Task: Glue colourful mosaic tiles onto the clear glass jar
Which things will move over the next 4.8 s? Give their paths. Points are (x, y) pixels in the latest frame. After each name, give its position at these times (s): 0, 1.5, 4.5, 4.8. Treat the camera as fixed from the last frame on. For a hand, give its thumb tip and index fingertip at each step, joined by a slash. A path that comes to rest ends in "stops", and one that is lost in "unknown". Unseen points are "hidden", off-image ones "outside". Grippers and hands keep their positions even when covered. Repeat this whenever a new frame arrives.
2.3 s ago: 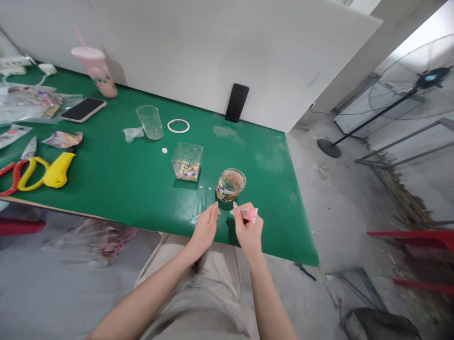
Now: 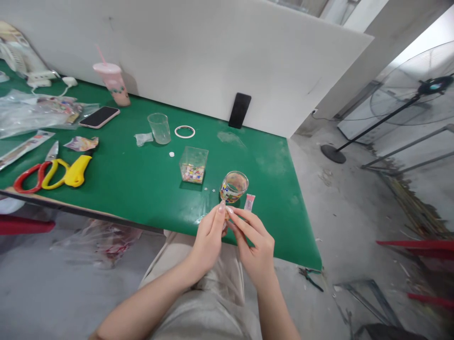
glass jar with colourful mosaic tiles: (233, 187) (233, 187) (225, 214) (238, 206)
small mosaic tile: (225, 207) (213, 201) hidden hidden
left hand: (229, 207)/(230, 219) (213, 199)/(213, 219) unknown
right hand: (236, 226)/(227, 213) (249, 210)/(252, 195) (225, 226)/(230, 189) (226, 224)/(240, 186)

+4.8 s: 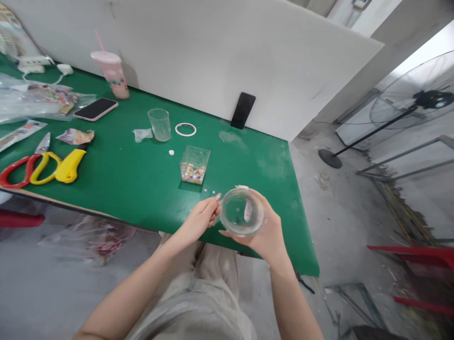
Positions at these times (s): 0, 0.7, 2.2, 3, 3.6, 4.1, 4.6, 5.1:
glass jar with colourful mosaic tiles: (241, 212) (268, 205) (265, 206) (265, 207) (238, 192) (232, 188) stops
clear square plastic cup of tiles: (194, 165) (194, 165) (194, 165) (194, 165) (194, 165) (193, 172) (186, 182) (180, 191)
left hand: (223, 195)/(215, 212) (237, 199)/(233, 183) (249, 211)/(236, 179) (251, 211)/(240, 186) (175, 170)/(178, 174) (192, 186)/(200, 185) (183, 205)/(192, 198) (169, 202)/(174, 190)
right hand: (228, 230)/(245, 191) (279, 222)/(260, 186) (278, 220)/(255, 195) (276, 217)/(256, 196) (225, 202)/(237, 184) (236, 196)/(257, 175) (189, 195)/(196, 173) (175, 211)/(200, 179)

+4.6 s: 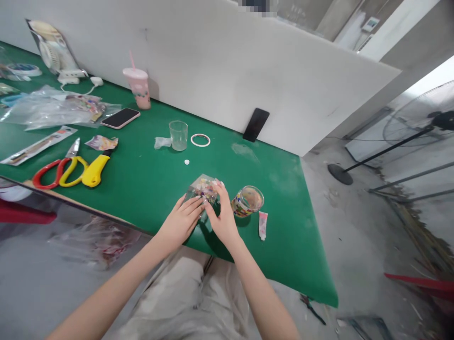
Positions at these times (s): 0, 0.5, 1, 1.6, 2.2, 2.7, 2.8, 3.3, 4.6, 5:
clear square plastic cup of tiles: (203, 194) (196, 201) stops
left hand: (198, 216)/(207, 209) (185, 212)/(189, 200) (181, 215)/(184, 212) (183, 217)/(186, 213) (185, 214)/(187, 213) (187, 217)/(190, 213) (187, 217)/(190, 214) (185, 220)/(191, 216) (188, 230)/(193, 222) (193, 227)/(199, 218)
right hand: (207, 207)/(214, 185) (190, 222)/(216, 191) (190, 223)/(215, 190) (189, 225)/(214, 191) (196, 219)/(213, 189) (195, 223)/(213, 191) (195, 225)/(212, 193) (194, 227)/(212, 193) (196, 226)/(213, 194) (200, 220)/(217, 190)

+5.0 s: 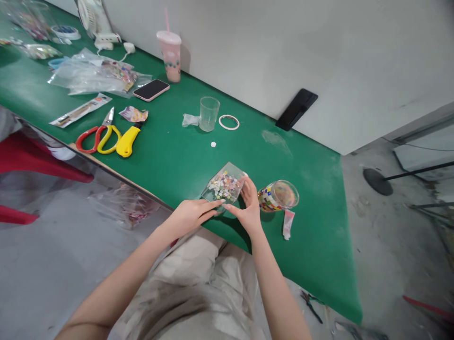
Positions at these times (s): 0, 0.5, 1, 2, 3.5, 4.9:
clear square plastic cup of tiles: (223, 188) (223, 188) (222, 188) (221, 188) (226, 171) (226, 171)
small white mosaic tile: hidden hidden (215, 210) (215, 211) (206, 199) hidden
left hand: (216, 212)/(222, 203) (208, 212)/(218, 208) (201, 208)/(206, 205) (205, 205)/(211, 198) (193, 230)/(202, 216) (177, 216)/(187, 214)
right hand: (224, 206)/(244, 177) (224, 207)/(244, 177) (221, 208)/(243, 177) (219, 208)/(242, 177) (241, 213)/(242, 201) (194, 224)/(188, 212)

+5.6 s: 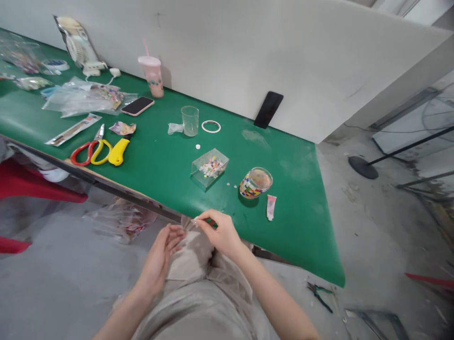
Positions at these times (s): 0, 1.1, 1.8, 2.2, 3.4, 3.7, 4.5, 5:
small white mosaic tile: (194, 222) (237, 198) (236, 196) (238, 200) (250, 209) (251, 215) hidden hidden
left hand: (175, 227)/(182, 230) (236, 200)/(244, 202) (234, 198)/(245, 199) (237, 202)/(244, 204) (248, 210)/(254, 211) (252, 217)/(255, 214) (237, 197)/(257, 203) (236, 200)/(252, 205)
right hand: (198, 220)/(195, 222) (247, 206)/(239, 199) (243, 201)/(236, 196) (244, 205)/(237, 200) (255, 212)/(251, 211) (257, 215)/(254, 216) (245, 223)/(237, 217) (243, 226)/(235, 223)

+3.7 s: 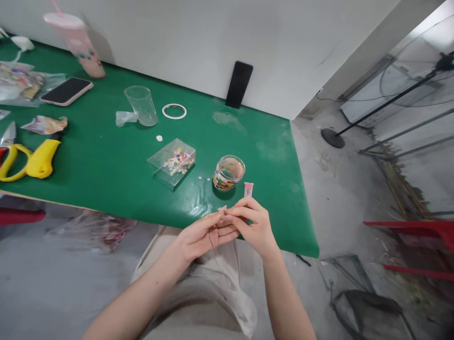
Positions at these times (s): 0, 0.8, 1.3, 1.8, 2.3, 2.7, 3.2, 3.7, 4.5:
small white mosaic tile: (223, 213) hidden hidden (224, 201) hidden hidden hidden hidden (231, 228)
left hand: (224, 214)/(227, 212) (206, 196)/(230, 198) (206, 199)/(226, 200) (208, 197)/(224, 198) (221, 202)/(224, 200) (219, 203)/(223, 204) (226, 209)/(227, 212) (231, 219)/(232, 218) (237, 234)/(228, 231)
right hand: (228, 215)/(224, 216) (215, 225)/(207, 220) (215, 228)/(207, 225) (229, 206)/(224, 203) (238, 199)/(235, 204) (246, 204)/(242, 210) (249, 208)/(245, 214) (253, 210)/(249, 215) (257, 207)/(253, 211)

